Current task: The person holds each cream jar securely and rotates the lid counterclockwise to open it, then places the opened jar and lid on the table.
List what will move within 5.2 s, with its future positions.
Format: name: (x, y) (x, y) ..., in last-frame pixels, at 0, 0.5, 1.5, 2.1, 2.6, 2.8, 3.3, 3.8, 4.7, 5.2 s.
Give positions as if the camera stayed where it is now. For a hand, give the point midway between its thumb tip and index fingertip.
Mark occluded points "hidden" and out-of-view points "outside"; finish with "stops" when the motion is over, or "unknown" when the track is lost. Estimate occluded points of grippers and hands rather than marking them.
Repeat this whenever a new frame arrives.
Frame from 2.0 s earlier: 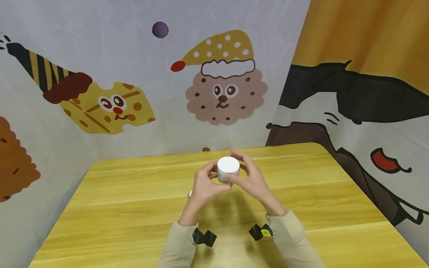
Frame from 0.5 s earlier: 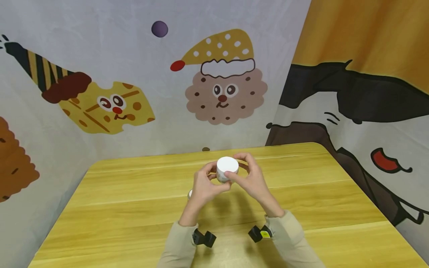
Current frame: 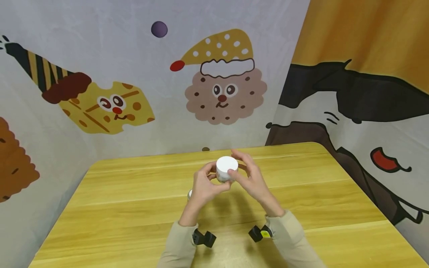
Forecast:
white round jar lid: (227, 165) (227, 166) (227, 165) (228, 166) (227, 165) (227, 166) (226, 166) (227, 167) (231, 161) (240, 162)
right hand: (231, 162) (228, 164) (230, 164) (230, 164) (229, 163) (229, 166) (228, 165) (228, 167) (232, 162) (240, 163)

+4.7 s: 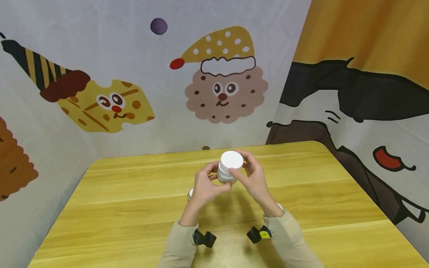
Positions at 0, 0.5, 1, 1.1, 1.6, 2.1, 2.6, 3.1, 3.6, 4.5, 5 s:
white round jar lid: (232, 160) (241, 161) (246, 165) (247, 165) (252, 168) (253, 172) (255, 174) (253, 182) (253, 185) (249, 196) (247, 199)
right hand: (233, 161) (241, 162) (250, 165) (251, 166) (251, 169) (251, 169) (251, 172) (249, 181) (250, 186) (246, 196) (245, 201)

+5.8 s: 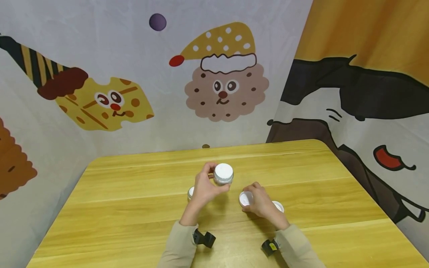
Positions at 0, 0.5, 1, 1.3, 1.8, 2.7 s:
clear glass cream jar: (223, 175) (224, 182) (225, 188) (225, 190) (226, 192) (226, 195)
left hand: (226, 177) (226, 185) (228, 192) (227, 193) (228, 195) (228, 198)

